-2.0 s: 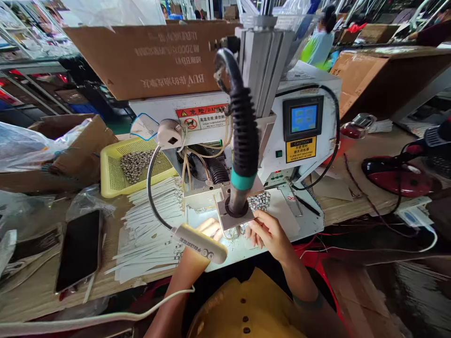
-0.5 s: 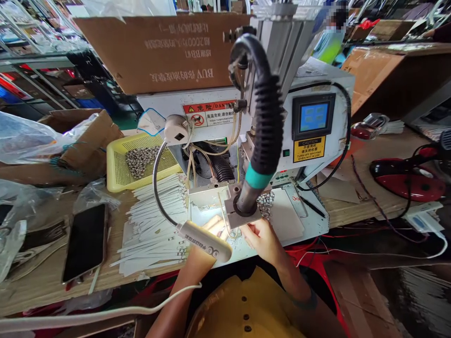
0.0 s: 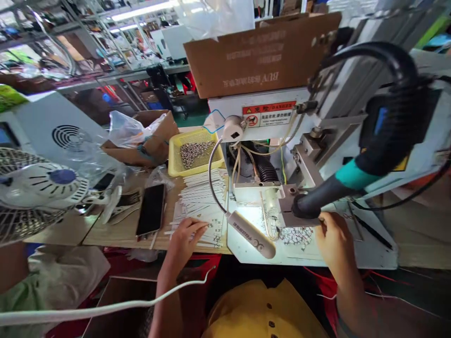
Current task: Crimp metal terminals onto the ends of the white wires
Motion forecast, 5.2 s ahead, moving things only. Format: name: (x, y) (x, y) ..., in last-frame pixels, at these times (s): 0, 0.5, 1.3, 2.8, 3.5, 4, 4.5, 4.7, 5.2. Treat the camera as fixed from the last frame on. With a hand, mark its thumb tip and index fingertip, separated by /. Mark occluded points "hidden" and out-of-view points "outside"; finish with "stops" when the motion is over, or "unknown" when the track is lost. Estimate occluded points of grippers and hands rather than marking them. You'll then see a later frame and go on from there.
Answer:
left hand: (203, 225)/(207, 223) (207, 211)/(211, 213) unknown
right hand: (317, 218)/(313, 218) (315, 223)/(313, 221) (274, 223)/(281, 234) (320, 221)/(317, 222) (316, 228)/(314, 224) (292, 227)/(292, 237) (275, 224)/(283, 236) (275, 224)/(283, 236) (276, 225)/(280, 233)

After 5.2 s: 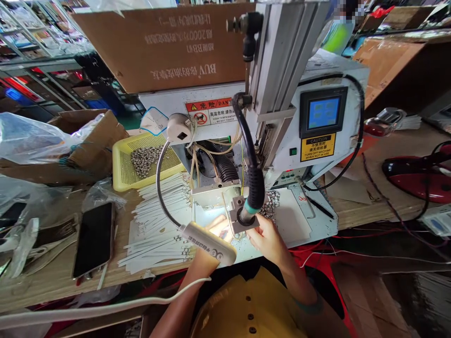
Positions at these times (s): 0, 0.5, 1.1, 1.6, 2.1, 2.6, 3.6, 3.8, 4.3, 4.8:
white wire strip: hidden hidden hidden hidden (195, 266) (235, 268) (239, 268) (173, 260) hidden hidden
left hand: (234, 225)/(225, 242) (202, 236)/(205, 239) (174, 235)/(177, 233) (181, 229)/(185, 233) (196, 266)/(203, 258) (231, 279)/(233, 282) (216, 269)/(222, 281) (175, 252)/(182, 246) (166, 225)/(170, 222) (166, 215)/(171, 214)
right hand: (243, 224)/(248, 231) (260, 221)/(260, 230) (282, 208)/(280, 206) (276, 208)/(272, 203) (235, 287)/(230, 282) (238, 265)/(245, 285) (233, 274)/(234, 289) (251, 258)/(250, 265) (273, 214)/(275, 214) (281, 220)/(282, 215)

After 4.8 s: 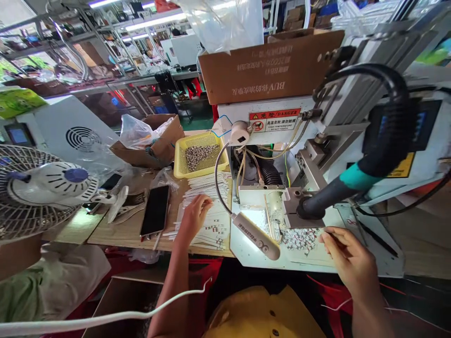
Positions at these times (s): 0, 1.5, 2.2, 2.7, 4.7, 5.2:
right hand: (324, 236)/(325, 232) (285, 229)/(287, 238) (282, 229)/(288, 242) (280, 228)/(287, 239) (321, 226)/(319, 231) (291, 234)/(290, 241)

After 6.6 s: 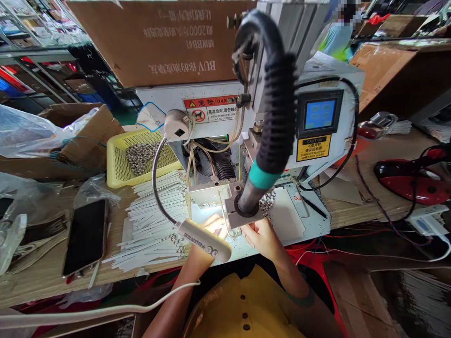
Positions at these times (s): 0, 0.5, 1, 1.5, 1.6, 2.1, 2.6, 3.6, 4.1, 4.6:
left hand: (224, 225)/(227, 237) (155, 242)/(160, 235) (165, 219)/(172, 219) (223, 225)/(227, 238) (224, 224)/(223, 239) (227, 226)/(219, 240) (226, 225)/(220, 241) (169, 225)/(177, 222) (163, 222)/(172, 220) (226, 225)/(226, 239)
right hand: (238, 223)/(244, 234) (273, 209)/(270, 207) (275, 213)/(276, 211) (238, 221)/(244, 230) (237, 221)/(245, 231) (238, 223)/(244, 229) (237, 223)/(244, 230) (272, 208)/(269, 208) (280, 210)/(279, 208) (238, 220)/(245, 232)

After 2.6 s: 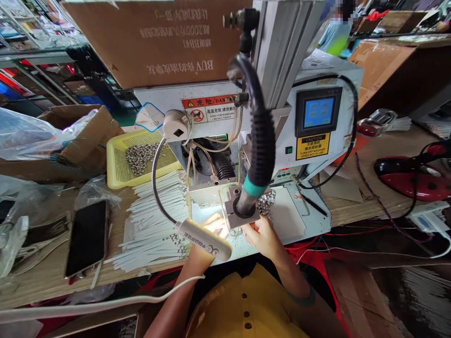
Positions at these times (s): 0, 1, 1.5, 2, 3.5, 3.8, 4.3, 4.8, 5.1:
left hand: (226, 224)/(221, 240) (170, 224)/(178, 221) (164, 222)/(173, 220) (227, 224)/(227, 237) (166, 232)/(172, 226) (167, 231)/(172, 229) (165, 216)/(171, 214) unknown
right hand: (238, 222)/(245, 229) (272, 207)/(270, 207) (281, 208)/(279, 206) (238, 219)/(246, 231) (274, 209)/(272, 215) (274, 205)/(273, 204) (267, 219)/(266, 219) (239, 220)/(245, 230) (239, 221)/(246, 229)

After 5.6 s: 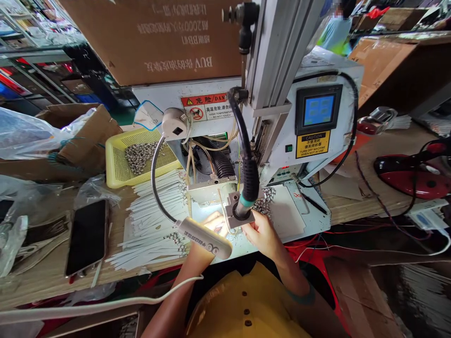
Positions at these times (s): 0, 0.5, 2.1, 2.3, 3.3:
left hand: (226, 223)/(221, 240) (199, 230)/(206, 235) (228, 222)/(226, 239) (225, 223)/(225, 236) (214, 226)/(220, 231)
right hand: (240, 221)/(246, 228) (254, 222)/(253, 230) (238, 218)/(245, 229) (239, 220)/(246, 230) (246, 220)/(248, 229)

